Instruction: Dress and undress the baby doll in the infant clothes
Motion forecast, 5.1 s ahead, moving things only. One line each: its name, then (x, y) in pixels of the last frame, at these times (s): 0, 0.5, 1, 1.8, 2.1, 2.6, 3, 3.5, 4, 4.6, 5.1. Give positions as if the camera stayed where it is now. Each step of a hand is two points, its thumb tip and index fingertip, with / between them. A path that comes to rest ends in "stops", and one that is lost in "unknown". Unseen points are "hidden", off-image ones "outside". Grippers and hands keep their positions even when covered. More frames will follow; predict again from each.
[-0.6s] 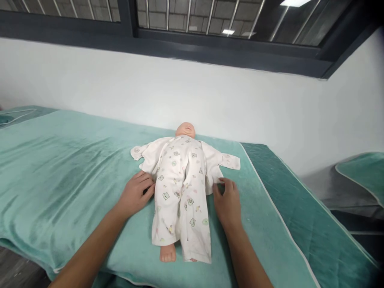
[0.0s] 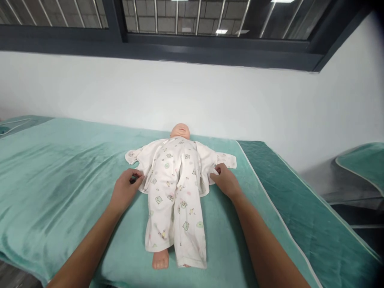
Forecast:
white printed baby shirt: (180, 155) (181, 155) (166, 150) (174, 151) (177, 154) (178, 155) (176, 154) stops
left hand: (143, 176)/(142, 176) (136, 166)/(134, 164) (141, 165)/(141, 167) (164, 149)/(169, 152) (179, 137)/(184, 140) (181, 137)/(182, 139) (181, 134)/(182, 136) (182, 134)/(181, 136) (178, 138)/(181, 138) (176, 142)/(184, 139) (174, 143)/(183, 141)
right hand: (212, 174)/(215, 172) (228, 167)/(227, 168) (192, 155)/(189, 152) (186, 138)/(187, 142) (184, 140)/(188, 145) (185, 134)/(185, 138) (184, 134)/(181, 136) (179, 140)/(181, 138) (180, 143)/(183, 141) (183, 150)/(182, 146) (182, 147)/(180, 150)

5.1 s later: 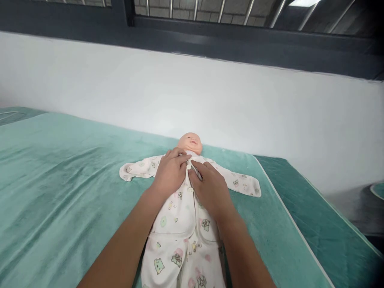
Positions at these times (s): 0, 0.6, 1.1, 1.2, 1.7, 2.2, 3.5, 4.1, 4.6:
left hand: (182, 161)/(193, 158) (192, 163)/(190, 170) (195, 164)/(192, 169) (195, 165)/(193, 170) (193, 166)/(191, 169) (194, 170)/(190, 165) (196, 193)/(189, 194) (198, 193)/(192, 193) (193, 198)/(186, 191)
right hand: (193, 169)/(190, 171) (197, 170)/(200, 176) (197, 166)/(195, 170) (197, 167)/(196, 170) (189, 175)/(193, 172) (190, 182)/(192, 174) (190, 186)/(200, 198) (194, 178)/(201, 192) (194, 179)/(201, 193)

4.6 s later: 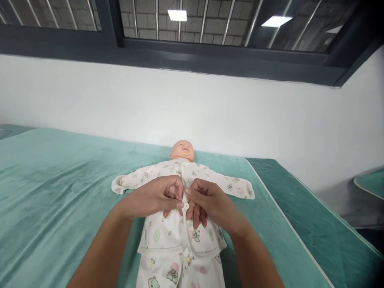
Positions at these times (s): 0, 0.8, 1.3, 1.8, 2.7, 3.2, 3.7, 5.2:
white printed baby shirt: (182, 204) (181, 204) (181, 204) (182, 199) (180, 194) (179, 201) stops
white printed baby pants: (181, 272) (181, 272) (181, 272) (181, 272) (181, 272) (181, 272) (177, 267) outside
left hand: (185, 205)/(178, 199) (178, 184)/(178, 194) (129, 188)/(135, 172) (111, 188)/(115, 174) (108, 195)/(109, 178) outside outside outside
right hand: (185, 186)/(193, 199) (193, 187)/(195, 189) (207, 177)/(204, 168) (243, 189)/(246, 183) (234, 192)/(233, 183) outside outside outside

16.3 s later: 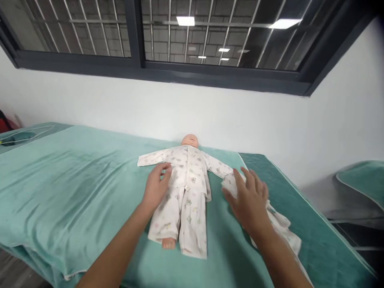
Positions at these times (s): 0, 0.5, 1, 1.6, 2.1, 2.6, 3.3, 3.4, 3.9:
white baby clothes with teal print: (267, 220) (245, 197) stops
left hand: (171, 167)/(173, 165) (183, 150)/(192, 148) (187, 151)/(191, 149) (188, 155)/(192, 155) (187, 156)/(192, 154) (187, 158)/(192, 155) (190, 163)/(190, 165) (189, 166)/(190, 167) (188, 166)/(188, 168)
right hand: (226, 186)/(231, 172) (188, 148)/(191, 152) (198, 151)/(199, 147) (193, 157)/(193, 156) (194, 157)/(193, 156) (194, 157)/(193, 156) (201, 156)/(200, 155) (197, 157)/(195, 157) (191, 160)/(188, 162)

